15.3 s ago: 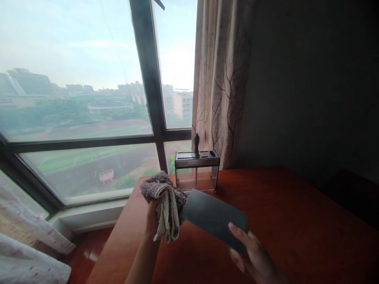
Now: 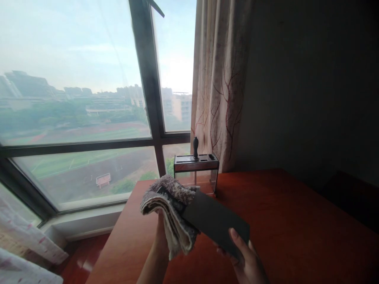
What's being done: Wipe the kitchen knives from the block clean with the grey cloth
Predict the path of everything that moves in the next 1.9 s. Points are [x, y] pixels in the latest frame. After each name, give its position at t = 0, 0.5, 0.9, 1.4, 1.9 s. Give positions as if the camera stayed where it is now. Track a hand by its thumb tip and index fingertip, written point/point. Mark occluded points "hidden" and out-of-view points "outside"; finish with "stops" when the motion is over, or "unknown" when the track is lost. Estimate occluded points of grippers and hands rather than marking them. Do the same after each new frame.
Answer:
grey patterned cloth: [170, 211] [180, 212] [170, 209] [177, 212] [185, 215]
cleaver with black handle: [206, 217] [200, 237] [192, 239] [202, 222] [203, 221]
left hand: [165, 204]/[178, 202] [175, 200]/[184, 195] [165, 198]/[169, 194] unknown
right hand: [230, 244]/[228, 229] [213, 256]/[200, 243] [214, 259]/[200, 247] [215, 243]/[213, 241] [210, 241]/[201, 238]

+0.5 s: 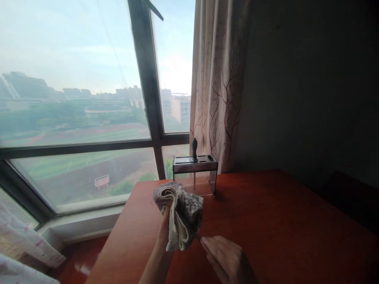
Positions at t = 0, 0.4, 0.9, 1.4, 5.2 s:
grey patterned cloth: [179, 213] [170, 211] [177, 214] [184, 217] [180, 217]
cleaver with black handle: [200, 237] [192, 240] [201, 223] [202, 222] [194, 215]
left hand: [175, 201]/[183, 196] [165, 199]/[168, 196] unknown
right hand: [212, 257]/[200, 243] [213, 260]/[199, 248] [214, 244]/[212, 242] [209, 242]/[200, 239] [206, 243]/[203, 264]

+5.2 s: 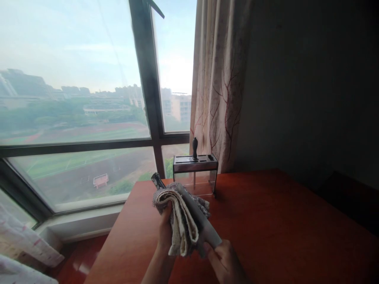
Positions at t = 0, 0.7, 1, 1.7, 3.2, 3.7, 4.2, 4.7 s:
grey patterned cloth: [179, 217] [179, 216] [179, 215] [184, 217] [192, 222] [189, 219] stops
cleaver with black handle: [194, 215] [194, 218] [193, 216] [190, 197] [194, 202] [193, 142] [182, 137] [182, 141]
left hand: [176, 205]/[182, 198] [172, 201]/[178, 192] [172, 201]/[178, 194] [183, 206]/[184, 203] [196, 216]/[197, 214] [190, 209]/[190, 209] [186, 205]/[186, 204] [187, 206]/[186, 205]
right hand: [206, 242]/[202, 264] [205, 245]/[202, 264] [203, 241]/[204, 266] [224, 213]/[219, 220] [179, 181]/[179, 172] [191, 104]/[193, 97] [171, 104]/[173, 96] [169, 112]/[173, 104]

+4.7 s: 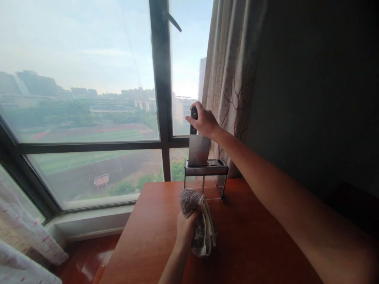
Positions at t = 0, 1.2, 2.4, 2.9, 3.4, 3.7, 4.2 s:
grey patterned cloth: [200, 221] [200, 221] hidden hidden [193, 217] [182, 212] hidden
cleaver with black handle: [198, 144] [194, 174] stops
honing steel with black handle: [203, 183] [203, 183] [210, 140] [221, 120] [224, 185] [208, 217] [185, 231]
right hand: [187, 117]/[190, 109] [187, 155]/[190, 144] [208, 123]/[209, 116] [222, 93]/[224, 91] [257, 180]/[261, 178] [233, 225]/[235, 222] [208, 242]/[200, 260]

